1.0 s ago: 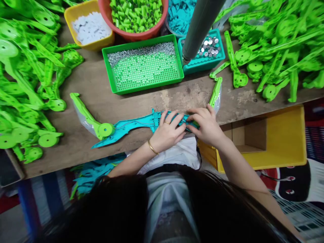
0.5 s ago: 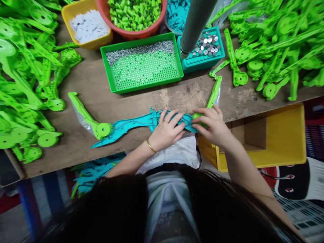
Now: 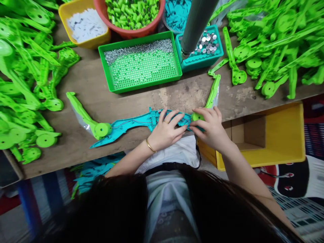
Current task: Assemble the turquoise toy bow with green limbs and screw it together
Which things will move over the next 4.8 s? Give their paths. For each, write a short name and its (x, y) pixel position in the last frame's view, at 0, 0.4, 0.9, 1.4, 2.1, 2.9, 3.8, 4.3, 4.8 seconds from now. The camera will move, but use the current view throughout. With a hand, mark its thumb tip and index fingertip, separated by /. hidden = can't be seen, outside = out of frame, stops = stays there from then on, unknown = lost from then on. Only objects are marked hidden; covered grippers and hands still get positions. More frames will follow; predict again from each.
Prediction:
turquoise bow half with wiring: (153, 119) (153, 119) (153, 119) (152, 118) (150, 119) (151, 118) (140, 122) stops
left hand: (183, 133)/(187, 128) (184, 134)/(186, 126) (184, 133)/(186, 123) (162, 125)/(163, 119) (162, 122)/(160, 109) (157, 125)/(158, 116) outside outside outside/(6, 63)
right hand: (191, 127)/(191, 125) (188, 120)/(187, 114) (188, 122)/(187, 120) (186, 130)/(186, 121) (181, 120)/(180, 115) (185, 120)/(184, 112) (201, 101)/(198, 94) (165, 61)/(159, 66) (51, 56)/(81, 64)

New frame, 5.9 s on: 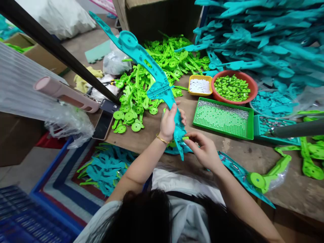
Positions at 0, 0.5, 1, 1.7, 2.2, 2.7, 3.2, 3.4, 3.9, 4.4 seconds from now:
turquoise bow cover half: (161, 88) (163, 86) (141, 136) (162, 140) (204, 173) (204, 174) (195, 173) (194, 111) (168, 184) (228, 140)
small green peg: (186, 138) (183, 141) (192, 192) (221, 182) hidden hidden hidden hidden hidden hidden
small green peg: hidden hidden hidden (208, 94) (183, 141) (184, 143) (149, 150) hidden hidden hidden
left hand: (175, 102)/(180, 102) (179, 103)/(183, 102) (77, 98)/(90, 87) (104, 124)/(115, 118) (163, 136)/(181, 131) (169, 137)/(187, 131) (152, 121)/(159, 112) (189, 149)/(184, 131) (166, 186)/(174, 174) (161, 137)/(157, 136)

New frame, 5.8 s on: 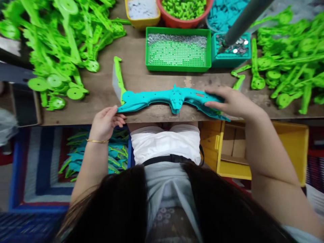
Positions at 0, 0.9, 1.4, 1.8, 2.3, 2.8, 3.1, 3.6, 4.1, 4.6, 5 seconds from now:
turquoise bow half with wiring: (176, 109) (176, 109) (173, 98) (175, 99) (179, 94) (180, 93) (181, 91) hidden hidden hidden hidden
turquoise bow cover half: (176, 98) (174, 100) (174, 95) (180, 95) (185, 90) (184, 90) (184, 88) (195, 103) (197, 100) (209, 96) (216, 95)
green bow limb with clear blade: (238, 84) (237, 87) (244, 92) (226, 87) (230, 81) (258, 81) (257, 78) (271, 76) (285, 74) (302, 66) (299, 63)
green bow limb with clear blade: (119, 78) (119, 78) (158, 63) (184, 64) (193, 61) (195, 65) (196, 64) (193, 61) (174, 68) (155, 65) (153, 68)
left hand: (118, 107)/(119, 112) (147, 86)/(144, 80) (218, 107)/(202, 106) (220, 113)/(201, 109) (222, 107)/(204, 102) (222, 103)/(212, 96) (223, 99)/(216, 91) (218, 97)/(200, 99) (191, 95)/(178, 98) (193, 96)/(174, 98) (196, 97)/(173, 100)
right hand: (205, 104)/(202, 91) (225, 101)/(223, 97) (226, 114)/(220, 117) (238, 105)/(228, 109) (227, 117)/(223, 117) (239, 114)/(225, 114) (239, 110)/(224, 110) (239, 103)/(230, 107) (250, 104)/(242, 105) (210, 93)/(204, 106) (174, 109)/(173, 115)

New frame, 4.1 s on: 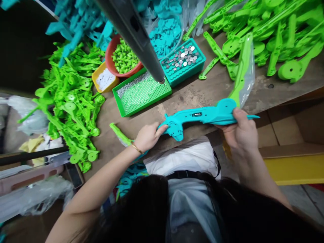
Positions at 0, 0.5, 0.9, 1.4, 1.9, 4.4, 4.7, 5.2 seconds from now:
turquoise bow cover half: (175, 125) (181, 119) (187, 117) (185, 115) (176, 130) (166, 127) stops
green bow limb with clear blade: (244, 72) (249, 67) (241, 69) (219, 70) (219, 88) (203, 89) (207, 96) (206, 75)
green bow limb with clear blade: (120, 135) (108, 141) (115, 135) (114, 136) (105, 143) (105, 139) stops
small turquoise battery cover: hidden hidden hidden hidden hidden hidden (189, 82) (180, 113)
left hand: (167, 123)/(160, 127) (165, 128)/(156, 130) (168, 127)/(156, 131) (161, 127)/(155, 134) (147, 142)/(142, 144) (140, 135)/(140, 140) stops
right hand: (234, 107)/(228, 108) (177, 121)/(182, 130) (150, 151)/(158, 149) (142, 159)/(147, 155) (166, 127)/(171, 127) unknown

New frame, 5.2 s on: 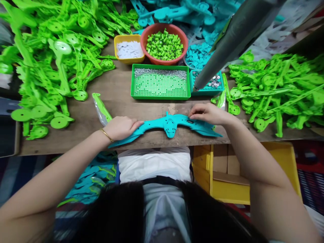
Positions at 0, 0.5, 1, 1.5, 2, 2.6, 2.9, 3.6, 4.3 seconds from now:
turquoise bow cover half: (170, 125) (170, 125) (170, 125) (170, 125) (170, 126) (171, 118) (170, 114) (172, 122) (176, 128)
green bow limb with clear blade: (222, 101) (222, 101) (222, 103) (222, 104) (225, 104) (224, 101) (222, 104) (223, 109) (216, 105)
green bow limb with clear blade: (101, 109) (101, 109) (102, 109) (102, 109) (100, 109) (106, 103) (102, 98) (108, 104) (121, 120)
gray hanging electric screwdriver: (233, 42) (233, 42) (233, 42) (233, 42) (233, 42) (233, 42) (233, 42) (233, 42) (175, 41)
left hand: (142, 123)/(133, 127) (142, 123)/(133, 128) (142, 123)/(133, 128) (141, 124)/(133, 128) (141, 125)/(132, 128) (141, 114)/(128, 124) (139, 110)/(128, 119) (144, 117)/(135, 125) (115, 103)/(107, 93)
right hand: (189, 118)/(189, 119) (186, 122)/(187, 123) (186, 122)/(187, 124) (185, 123)/(186, 124) (186, 123)/(184, 121) (187, 115)/(187, 114) (203, 132)/(208, 121) (230, 120)/(235, 104) (154, 36)/outside

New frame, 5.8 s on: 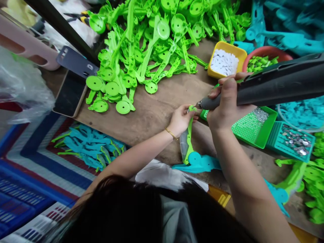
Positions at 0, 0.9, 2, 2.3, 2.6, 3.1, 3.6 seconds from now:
green bow limb with clear blade: (187, 137) (185, 138) (186, 131) (191, 124) (189, 123) (186, 119) (186, 118)
gray hanging electric screwdriver: (266, 86) (311, 86) (315, 104) (312, 150) (276, 146) (295, 124) (298, 108)
left hand: (194, 111)/(193, 107) (187, 108)/(188, 100) (190, 137)/(180, 116) (201, 138)/(192, 125) (199, 138)/(190, 125) (197, 135)/(188, 127) (201, 143)/(187, 126)
right hand: (203, 86)/(204, 68) (278, 69)/(286, 67) (275, 90)/(278, 90) (280, 131)/(299, 119) (228, 132)/(240, 121) (286, 105)/(288, 108) (272, 95)/(280, 95)

